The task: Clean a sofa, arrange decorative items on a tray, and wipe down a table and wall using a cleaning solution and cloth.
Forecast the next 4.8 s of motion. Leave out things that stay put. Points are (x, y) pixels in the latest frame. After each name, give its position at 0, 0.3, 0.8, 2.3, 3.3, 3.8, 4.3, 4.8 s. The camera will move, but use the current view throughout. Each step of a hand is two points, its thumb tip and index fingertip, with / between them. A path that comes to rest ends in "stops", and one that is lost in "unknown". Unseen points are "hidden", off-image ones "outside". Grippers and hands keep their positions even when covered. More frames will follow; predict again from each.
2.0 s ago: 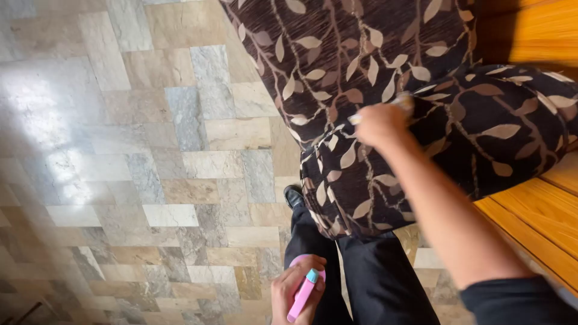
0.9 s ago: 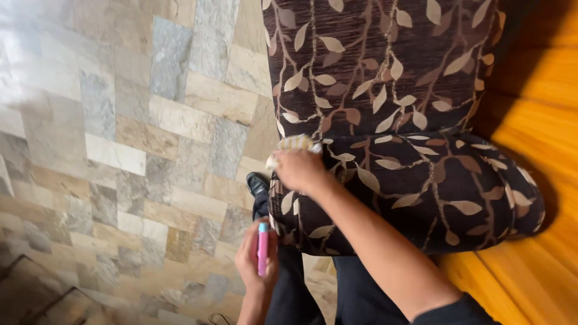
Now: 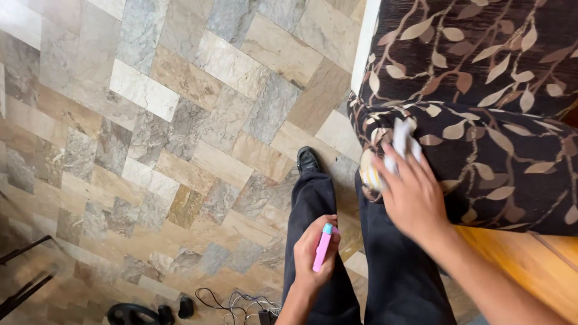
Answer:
pink spray bottle: (324, 246) (264, 246) (268, 246) (457, 257) (536, 245) (550, 246) (536, 254) (442, 262)
white cleaning cloth: (390, 152) (382, 131) (362, 149) (565, 203) outside outside (558, 112) (546, 227)
left hand: (336, 240)/(335, 223) (272, 237)/(270, 223) (277, 236)/(277, 227) (469, 259)/(476, 238) (546, 234)/(544, 231) (575, 238)/(560, 250) (576, 244)/(550, 253) (469, 257)/(466, 249)
right hand: (382, 182)/(375, 157) (375, 141)/(375, 136) (356, 171)/(359, 158) (562, 212)/(569, 186) outside outside (549, 122)/(535, 116) (497, 229)/(514, 212)

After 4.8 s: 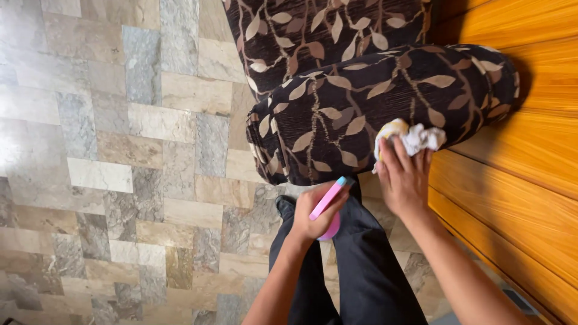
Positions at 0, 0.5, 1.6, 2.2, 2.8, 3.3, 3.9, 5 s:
pink spray bottle: (328, 211) (301, 198) (249, 251) (252, 257) (296, 187) (271, 166) (266, 147) (238, 144)
white cleaning cloth: (410, 140) (346, 47) (247, 84) (318, 186) (335, 181) (347, 176) (469, 148) (480, 65)
left hand: (347, 197)/(347, 190) (316, 192)/(313, 176) (249, 236)/(250, 227) (258, 250)/(261, 232) (300, 182)/(304, 173) (278, 165)/(283, 161) (276, 142)/(271, 148) (247, 150)/(255, 144)
right hand: (377, 161)/(378, 139) (331, 60)/(328, 63) (233, 108)/(258, 110) (326, 181)/(348, 181) (331, 175)/(327, 172) (354, 169)/(364, 179) (479, 144)/(473, 146) (486, 67)/(514, 47)

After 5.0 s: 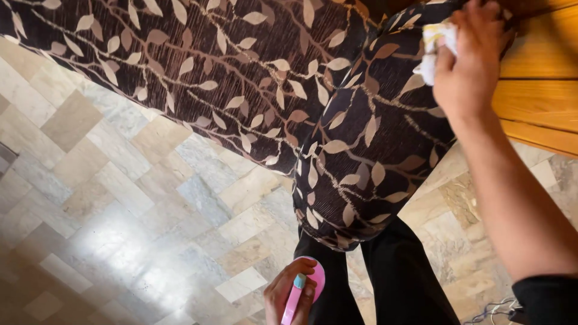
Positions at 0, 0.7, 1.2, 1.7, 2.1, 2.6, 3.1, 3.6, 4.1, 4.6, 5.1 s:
pink spray bottle: (303, 287) (286, 299) (279, 324) (287, 301) (298, 321) outside outside outside outside outside outside
white cleaning cloth: (437, 50) (341, 81) (320, 137) (304, 184) (293, 218) (440, 298) outside outside outside outside outside
left hand: (311, 288)/(313, 272) (294, 301)/(295, 288) (287, 324)/(286, 310) (294, 302)/(293, 290) (308, 322)/(303, 299) outside outside outside outside unknown
right hand: (445, 43)/(455, 16) (360, 84)/(365, 80) (338, 136)/(326, 127) (322, 118)/(325, 98) (299, 218)/(300, 221) (444, 301)/(441, 282) outside outside outside outside outside

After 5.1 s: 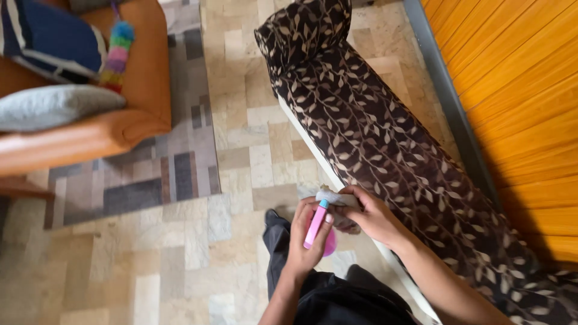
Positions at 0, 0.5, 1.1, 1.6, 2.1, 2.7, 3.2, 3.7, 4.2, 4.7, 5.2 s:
pink spray bottle: (321, 230) (269, 92) (272, 2) (288, 23) (278, 36) (271, 62) (271, 64) (270, 68) (275, 69) (274, 71) (266, 45)
white cleaning cloth: (339, 206) (285, 89) outside (298, 17) (289, 38) (276, 64) (276, 66) (278, 69) (281, 69) (281, 72) (274, 50)
brown leaf-patterned sofa: (397, 167) (397, 167) (397, 167) (397, 167) (340, 29) (336, 60) (333, 64) (324, 57) (334, 63) (331, 62) (379, 156)
left hand: (333, 219)/(331, 208) (287, 89)/(282, 81) (275, 3)/outside outside outside outside (325, 4)/outside outside outside outside (272, 3)/(288, 3)
right hand: (341, 212)/(335, 200) (270, 129)/(284, 97) (261, 15)/(277, 1) (289, 16)/(302, 25) (288, 33)/(289, 45) (281, 58)/(272, 73) (285, 54)/(279, 67) (272, 60)/(272, 71) (275, 62)/(279, 74) (275, 66)/(279, 77) (267, 41)/(272, 57)

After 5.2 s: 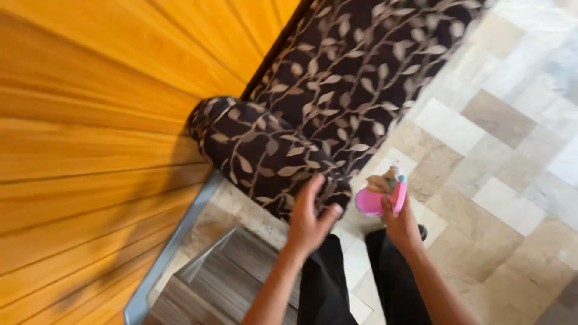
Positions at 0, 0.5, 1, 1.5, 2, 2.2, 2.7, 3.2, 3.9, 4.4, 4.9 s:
pink spray bottle: (379, 200) outside outside outside outside outside outside outside outside outside outside
white cleaning cloth: (383, 182) outside outside outside outside outside outside outside outside outside outside
brown leaf-patterned sofa: (339, 95) (339, 95) (339, 95) (339, 95) (339, 95) (339, 95) (339, 95) outside outside stops
left hand: (337, 210)/(322, 179) outside outside unknown
right hand: (377, 199)/(393, 180) outside outside unknown

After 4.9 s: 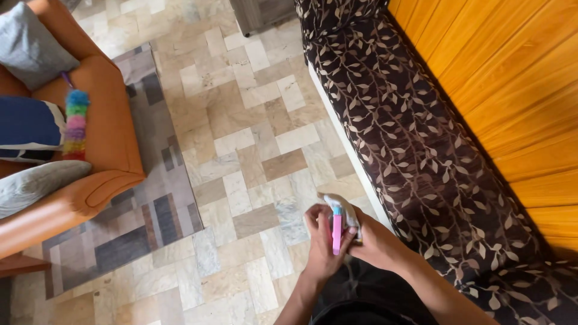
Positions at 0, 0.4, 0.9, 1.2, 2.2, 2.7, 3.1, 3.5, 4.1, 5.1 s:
pink spray bottle: (337, 229) (331, 151) (341, 60) (338, 30) (352, 55) (358, 41) (357, 42) (357, 42) (357, 42) hidden
white cleaning cloth: (346, 213) (334, 148) (350, 76) (350, 61) (395, 73) stops
left hand: (355, 229)/(335, 205) (351, 136)/(327, 120) (344, 52)/(337, 20) (337, 5)/outside (356, 46)/(360, 37) (357, 33)/(361, 24) (323, 28)/(323, 21) (280, 2)/outside outside outside
right hand: (338, 250)/(332, 200) (329, 142)/(325, 131) (333, 66)/(339, 54) (332, 41)/(341, 30) (386, 40)/(396, 42) (366, 61)/(374, 67) (357, 47)/(360, 55) outside outside outside

